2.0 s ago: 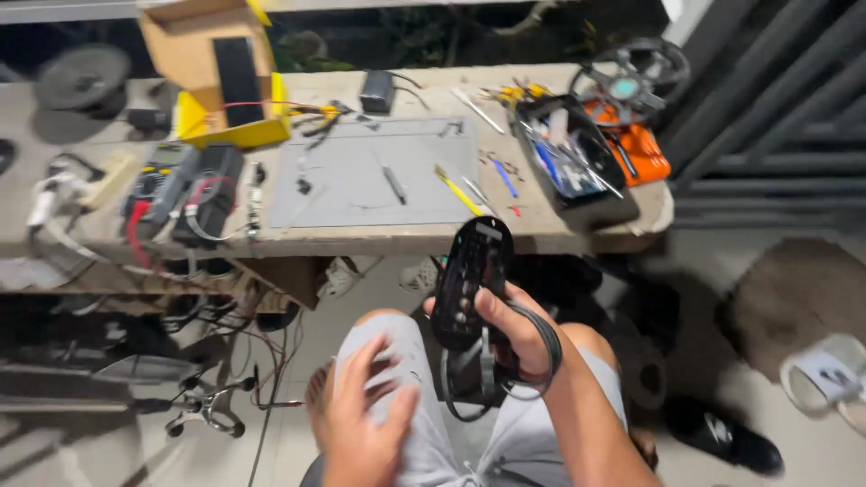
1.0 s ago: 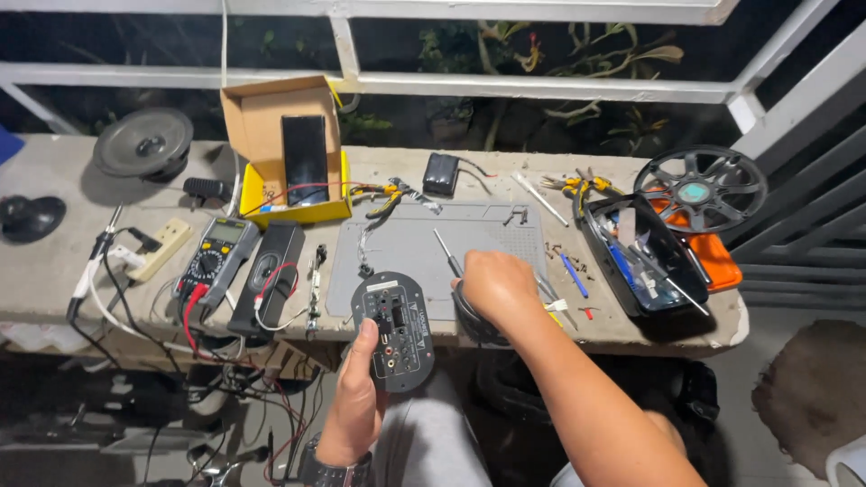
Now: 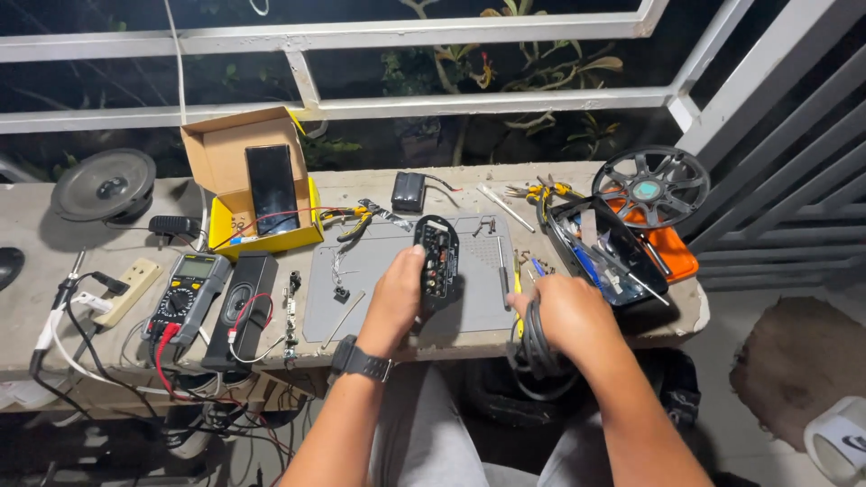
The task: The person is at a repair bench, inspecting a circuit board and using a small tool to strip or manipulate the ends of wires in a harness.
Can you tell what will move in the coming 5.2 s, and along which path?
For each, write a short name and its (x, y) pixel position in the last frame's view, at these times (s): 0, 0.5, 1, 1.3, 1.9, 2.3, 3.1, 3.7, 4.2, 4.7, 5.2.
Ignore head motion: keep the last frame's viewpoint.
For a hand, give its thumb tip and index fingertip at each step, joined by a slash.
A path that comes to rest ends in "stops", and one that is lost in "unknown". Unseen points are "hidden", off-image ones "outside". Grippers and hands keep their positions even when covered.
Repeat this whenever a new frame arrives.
black oval amplifier module with circuit board: (437, 264) (470, 255) (447, 265) stops
black power cord with white connector: (539, 352) (562, 399) (555, 379) (555, 379) (540, 423) (539, 426) outside outside outside outside outside
left hand: (422, 245)/(428, 245) (486, 264)/(435, 224) (471, 291)/(442, 252) (501, 360)/(525, 352) (521, 409)/(535, 400) (515, 428)/(528, 423) (538, 468)/(539, 452) (542, 480)/(553, 469) outside/(560, 483) outside (527, 468)/(534, 450)
right hand: (518, 298)/(538, 312) (538, 340)/(544, 360) (566, 312)/(548, 338) (580, 321)/(542, 337) (570, 418)/(570, 375) outside/(540, 453) (569, 470)/outside (579, 469)/(563, 464) (572, 486)/outside outside (586, 458)/(561, 457)

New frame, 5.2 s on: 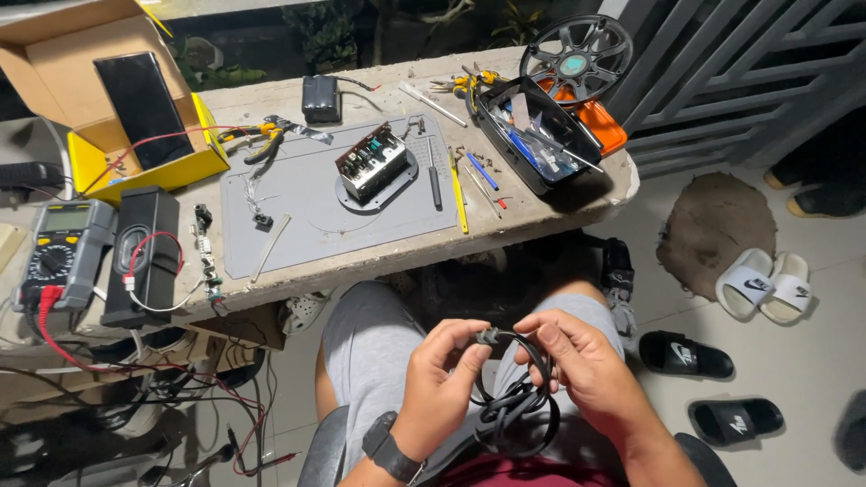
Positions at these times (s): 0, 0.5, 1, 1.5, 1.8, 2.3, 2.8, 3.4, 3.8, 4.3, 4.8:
black power cord with white connector: (514, 392) (496, 380) (488, 383) (491, 357) (507, 355) (527, 362) (553, 396) (505, 350) (513, 347) (507, 366) (507, 392)
left hand: (485, 345)/(490, 328) (443, 321)/(461, 320) (465, 328)/(461, 345) (459, 328)/(468, 340) (479, 336)/(480, 335) (474, 341)/(480, 313) (530, 413)/(538, 361) (475, 341)/(494, 329) (480, 357)/(498, 331) (473, 365)/(500, 351) (472, 378)/(504, 366)
right hand: (540, 327)/(517, 332) (551, 325)/(529, 307) (520, 336)/(520, 324) (527, 346)/(512, 319) (543, 385)/(520, 329) (553, 360)/(548, 333) (578, 336)/(557, 334) (540, 386)/(536, 363) (533, 383)/(557, 342) (526, 398)/(516, 353) (551, 350)/(524, 336)

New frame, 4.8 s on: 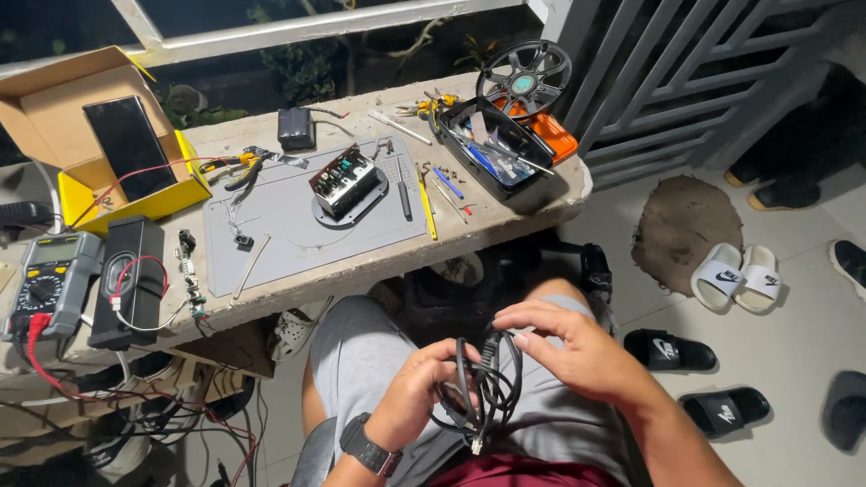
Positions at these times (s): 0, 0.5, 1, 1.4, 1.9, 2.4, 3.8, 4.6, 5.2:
black power cord with white connector: (483, 383) (489, 359) (489, 362) (492, 372) (471, 347) (486, 372) (455, 346) (452, 357) (451, 331)
left hand: (450, 373)/(480, 360) (448, 343)/(473, 332) (423, 326)/(435, 336) (459, 353)/(445, 380) (432, 329)/(422, 347) (484, 372)/(457, 360) (409, 325)/(422, 312) (432, 333)/(451, 331) (391, 314)/(403, 317)
right hand: (520, 338)/(495, 328) (531, 307)/(514, 300) (547, 295)/(531, 300) (603, 251)/(571, 264) (549, 349)/(532, 354) (514, 359)/(517, 338) (524, 392)/(496, 366) (484, 370)/(464, 335) (509, 339)/(490, 350)

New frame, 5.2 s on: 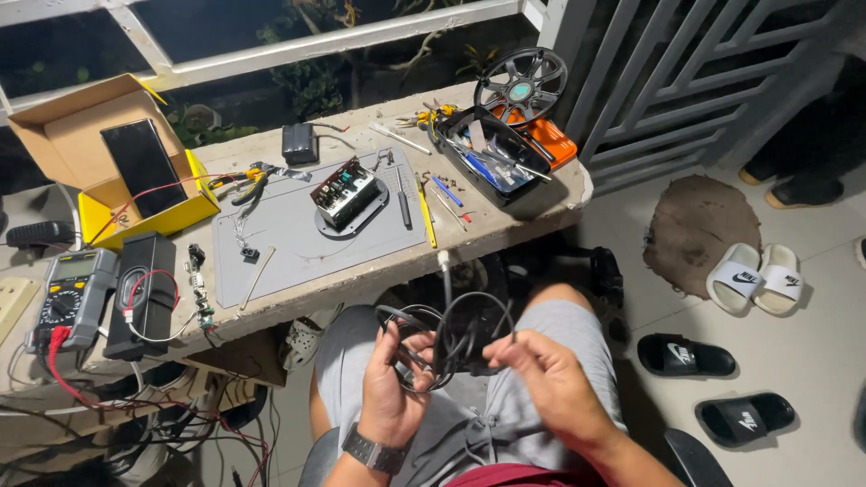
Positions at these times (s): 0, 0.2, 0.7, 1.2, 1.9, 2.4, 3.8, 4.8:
black power cord with white connector: (449, 338) (466, 346) (441, 346) (482, 350) (512, 343) (590, 347) (572, 359) (628, 377)
left hand: (390, 323)/(403, 325) (423, 334)/(425, 325) (399, 324)/(393, 311) (482, 396)/(467, 315) (484, 379)/(486, 373) (413, 331)/(434, 369) (433, 287)/(444, 285) (604, 419)/(632, 401)
right hand: (505, 346)/(487, 357) (547, 314)/(542, 348) (556, 366)/(521, 351) (494, 381)/(486, 380) (514, 366)/(523, 370) (609, 317)/(612, 336) (603, 347)/(588, 343) (642, 353)/(613, 344)

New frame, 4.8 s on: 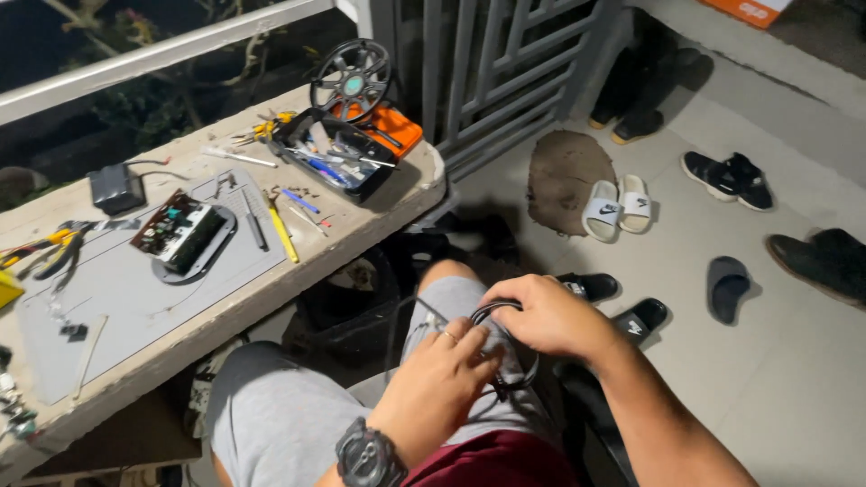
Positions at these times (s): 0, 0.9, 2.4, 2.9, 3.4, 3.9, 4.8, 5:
black power cord with white connector: (494, 338) (454, 384) (479, 381) (465, 384) (455, 384) (448, 364) (420, 344) (425, 348)
left hand: (480, 384)/(500, 359) (290, 375)/(303, 372) (460, 353)/(469, 372) (470, 346)/(464, 370) (453, 345)/(453, 363) (443, 348)/(436, 343) (375, 334)/(392, 325) (432, 360)/(451, 363)
right hand: (500, 312)/(479, 311) (544, 244)/(546, 257) (513, 329)/(494, 327) (488, 376)/(448, 343) (465, 387)/(464, 410) (504, 418)/(479, 411) (538, 350)/(510, 339) (499, 355)/(470, 358)

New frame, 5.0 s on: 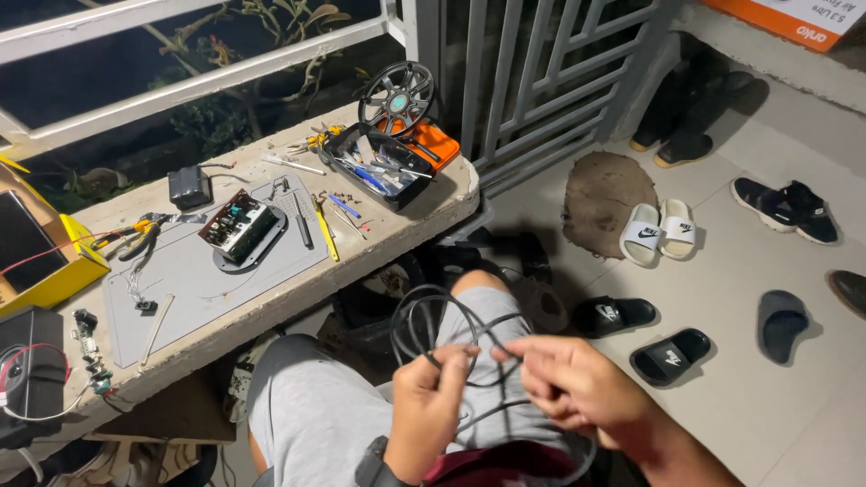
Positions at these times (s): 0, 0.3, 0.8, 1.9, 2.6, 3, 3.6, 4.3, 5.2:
black power cord with white connector: (453, 345) (472, 344) (484, 357) (460, 374) (367, 370) (349, 315) (278, 334) (260, 276) (279, 279)
left hand: (459, 356)/(477, 361) (485, 376)/(472, 406) (480, 368)/(480, 413) (403, 347)/(424, 380) (363, 373)/(382, 364) (286, 380)/(295, 390) (195, 406)/(222, 417) (223, 278)/(236, 277) (223, 330)/(244, 334)
right hand: (524, 357)/(496, 360) (539, 292)/(526, 302) (562, 312)/(545, 302) (616, 346)/(597, 353) (407, 368)/(366, 311) (401, 277)/(401, 284) (349, 296)/(330, 280) (293, 274)/(280, 270) (344, 242)/(339, 249)

